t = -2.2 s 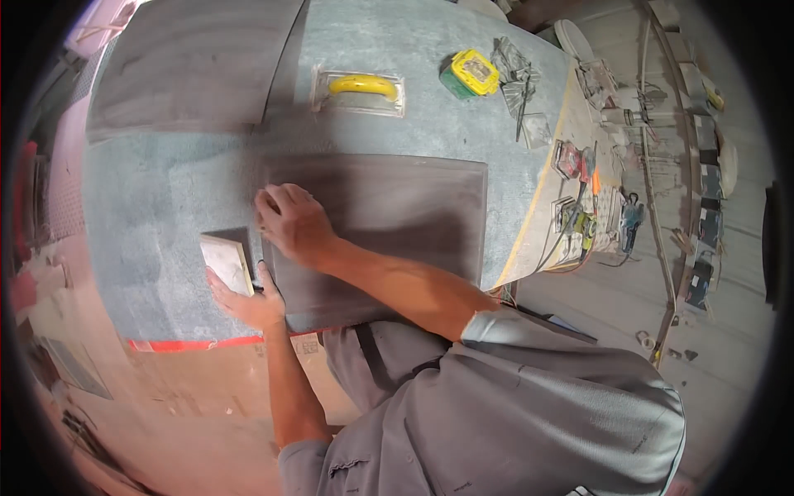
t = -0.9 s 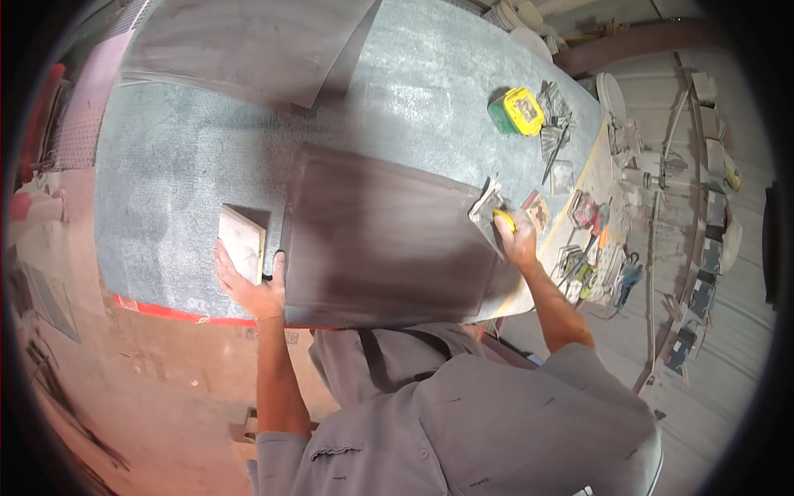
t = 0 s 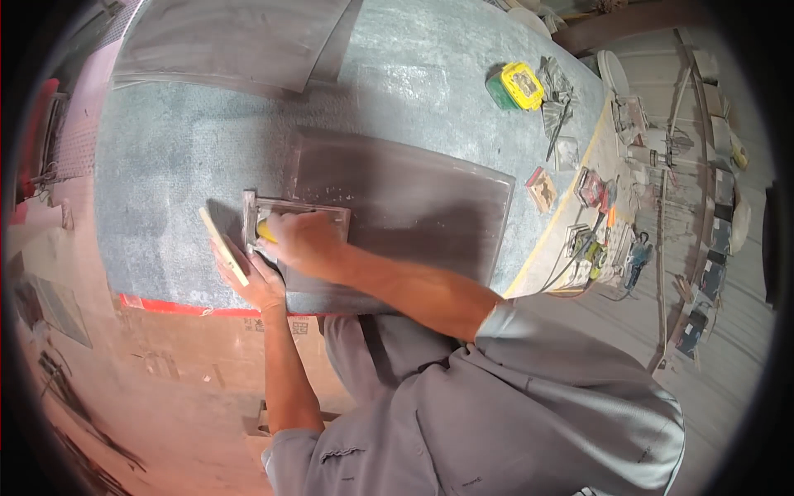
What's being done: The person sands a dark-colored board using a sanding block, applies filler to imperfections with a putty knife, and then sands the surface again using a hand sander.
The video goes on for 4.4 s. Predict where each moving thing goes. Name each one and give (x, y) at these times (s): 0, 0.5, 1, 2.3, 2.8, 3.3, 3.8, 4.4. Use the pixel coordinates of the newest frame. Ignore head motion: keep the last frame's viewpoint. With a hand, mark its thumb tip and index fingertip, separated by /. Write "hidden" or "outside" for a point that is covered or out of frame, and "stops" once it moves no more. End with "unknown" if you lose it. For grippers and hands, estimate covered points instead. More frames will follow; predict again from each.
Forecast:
yellow-handled hand sander: (288, 227) (309, 236) (388, 257) (469, 239) (404, 188) (478, 198) (301, 168) (440, 72)
white sanding block: (225, 244) (224, 243) (231, 237) (235, 230) (242, 231) (240, 231) (244, 233) (220, 235)
left hand: (254, 250)/(217, 239) (249, 254)/(219, 240) (255, 249)/(218, 233) (281, 241)/(217, 233) (280, 243)/(220, 234) (282, 244)/(219, 233) (287, 248)/(221, 237) (258, 249)/(241, 247)
right hand: (270, 242)/(285, 226) (282, 247)/(300, 240) (375, 269)/(387, 261) (458, 231)/(463, 232) (390, 193)/(402, 196) (475, 183)/(481, 191) (281, 172)/(302, 173) (420, 80)/(437, 69)

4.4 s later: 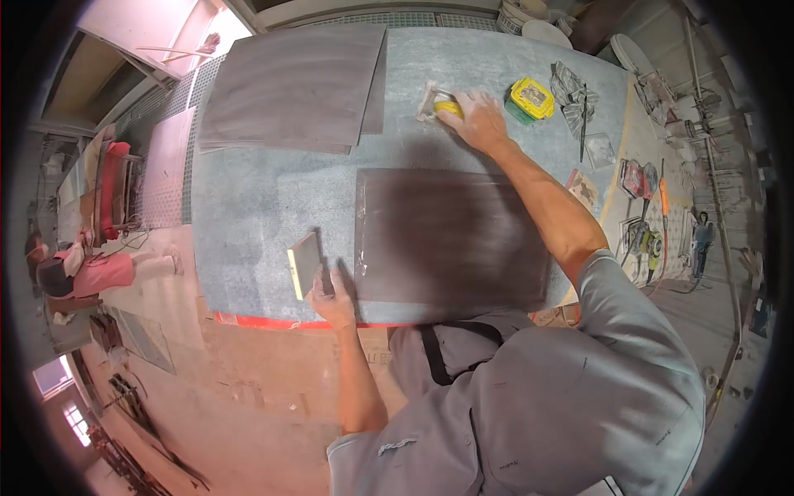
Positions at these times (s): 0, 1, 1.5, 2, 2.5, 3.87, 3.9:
white sanding block: (304, 264) (412, 203) (481, 206) (399, 243) (520, 284) (362, 206) (358, 207)
left hand: (336, 274)/(322, 274) (363, 266)/(352, 236) (361, 266)/(354, 240) (362, 270)/(337, 235) (358, 263)/(353, 237) (347, 260)/(340, 230) (350, 261)/(340, 231)
right hand: (439, 119)/(451, 106) (404, 221)/(409, 188) (488, 210)/(513, 185) (400, 255)/(407, 225) (504, 279)/(529, 266) (356, 222)/(361, 189) (356, 222)/(358, 189)

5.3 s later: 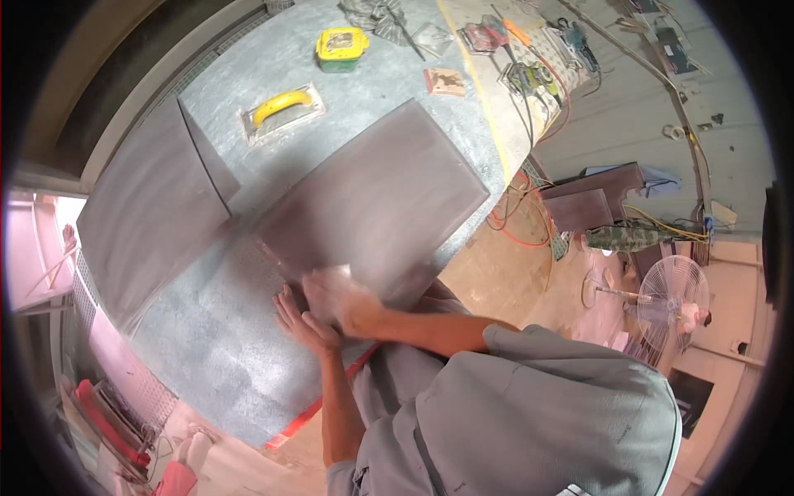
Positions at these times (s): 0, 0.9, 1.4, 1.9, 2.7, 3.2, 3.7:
white sanding block: (328, 290) (423, 124) (454, 184) (473, 121) stops
dark rectangular board: (370, 217) (370, 217) (370, 217) (372, 215) (372, 199) (345, 241) (281, 319)
orange air blow gun: (516, 32) (516, 32) (516, 32) (516, 32) (505, 38) (567, 25) (417, 146)
left hand: (310, 309)/(286, 290) (320, 299)/(291, 287) (318, 294)/(290, 284) (335, 315)/(325, 329) (377, 271)/(371, 263) (376, 301)/(367, 288) (350, 362)/(322, 361)
right hand: (340, 294)/(323, 266) (397, 145)/(414, 115) (433, 205)/(441, 172) (451, 152)/(456, 131) (501, 51)/(509, 38) (561, 31)/(560, 27) (455, 191)/(418, 190)

